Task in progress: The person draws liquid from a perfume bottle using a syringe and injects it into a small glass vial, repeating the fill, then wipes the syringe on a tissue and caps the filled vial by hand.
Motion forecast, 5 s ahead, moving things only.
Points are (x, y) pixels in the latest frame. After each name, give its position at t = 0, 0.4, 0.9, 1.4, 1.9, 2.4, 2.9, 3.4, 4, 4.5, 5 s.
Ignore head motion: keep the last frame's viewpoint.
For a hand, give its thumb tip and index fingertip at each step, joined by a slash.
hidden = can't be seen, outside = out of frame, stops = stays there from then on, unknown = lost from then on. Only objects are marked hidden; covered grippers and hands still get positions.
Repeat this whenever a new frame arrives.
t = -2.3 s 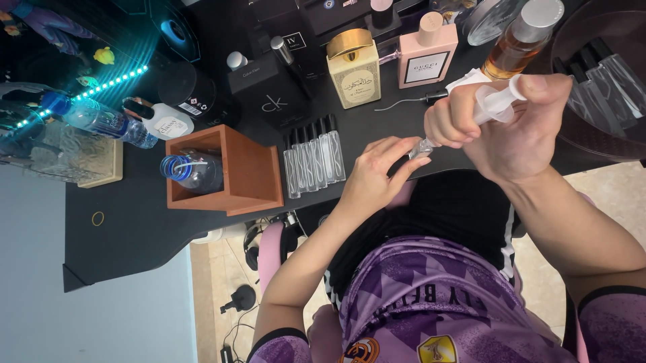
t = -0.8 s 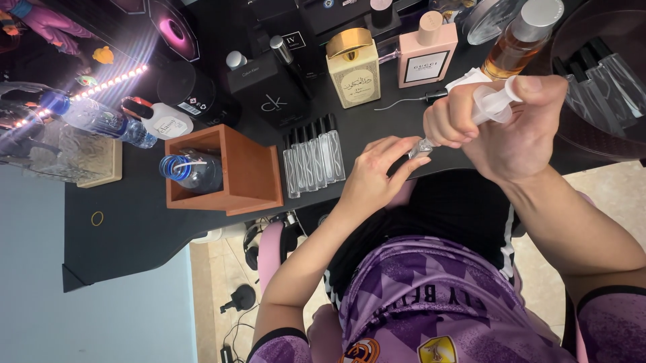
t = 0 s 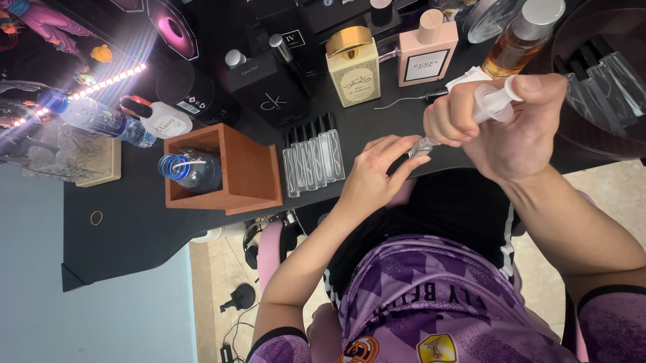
clear plastic syringe: (476, 110) (477, 110) (478, 110) (476, 110) (477, 109) (477, 109) (477, 109) (461, 109) (452, 103) (450, 92) (469, 101)
right hand: (517, 80)/(482, 135) (519, 80)/(483, 135) (516, 81)/(484, 136) (512, 80)/(482, 134) (512, 81)/(480, 135) (510, 79)/(480, 135) (511, 79)/(478, 135) (496, 69)/(465, 133) (470, 65)/(456, 123) (484, 55)/(438, 106) (489, 80)/(464, 87)

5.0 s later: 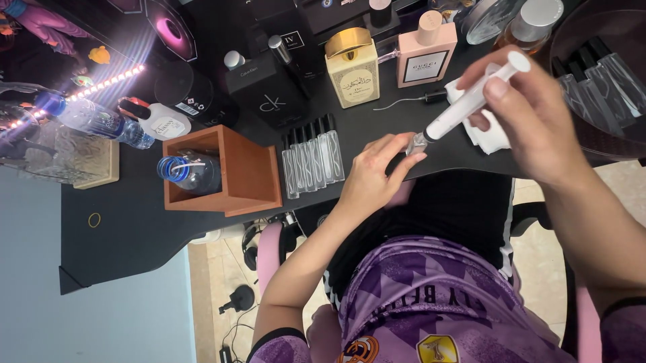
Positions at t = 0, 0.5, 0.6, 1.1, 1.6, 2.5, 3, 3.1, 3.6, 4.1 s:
clear plastic syringe: (468, 102) (484, 104) (487, 104) (503, 124) (507, 126) (500, 114) stops
right hand: (488, 81)/(463, 88) (518, 91)/(493, 91) (520, 96)/(502, 91) (507, 135)/(522, 128) (511, 133)/(517, 124) (486, 123)/(501, 110) (433, 301)/(376, 266) (402, 311)/(356, 275) (362, 317)/(327, 298) (361, 310)/(320, 303)

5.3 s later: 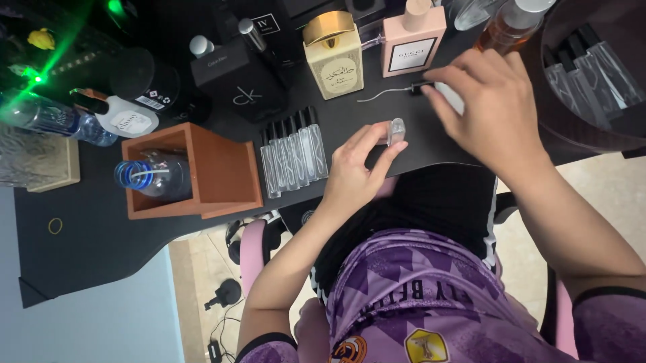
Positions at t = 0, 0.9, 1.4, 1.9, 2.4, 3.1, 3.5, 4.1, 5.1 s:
black spray cap with dip tube: (421, 89) (427, 86) (440, 85) (462, 79) (481, 64) (484, 71) (490, 71) (484, 74) (415, 110)
right hand: (425, 86)/(432, 76) (419, 93)/(429, 75) (427, 90)/(431, 74) (445, 83)/(452, 71) (467, 71)/(477, 48) (472, 84)/(520, 51) (486, 79)/(521, 47) (481, 78)/(516, 52) (414, 117)/(418, 98)

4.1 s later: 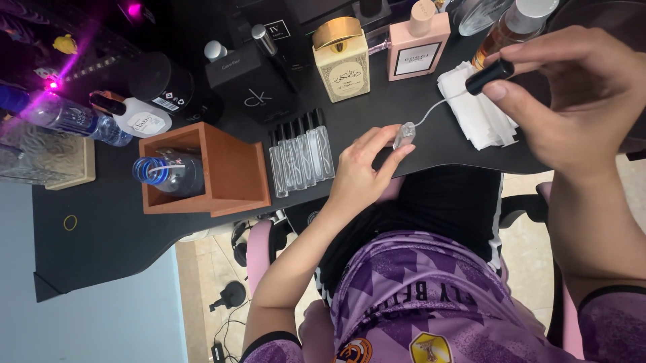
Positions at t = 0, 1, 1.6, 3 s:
black spray cap with dip tube: (488, 77) (419, 111) (408, 123) (406, 121)
right hand: (485, 81)/(518, 55) (419, 118)/(423, 100) (412, 128)/(407, 113) (400, 131)/(416, 121)

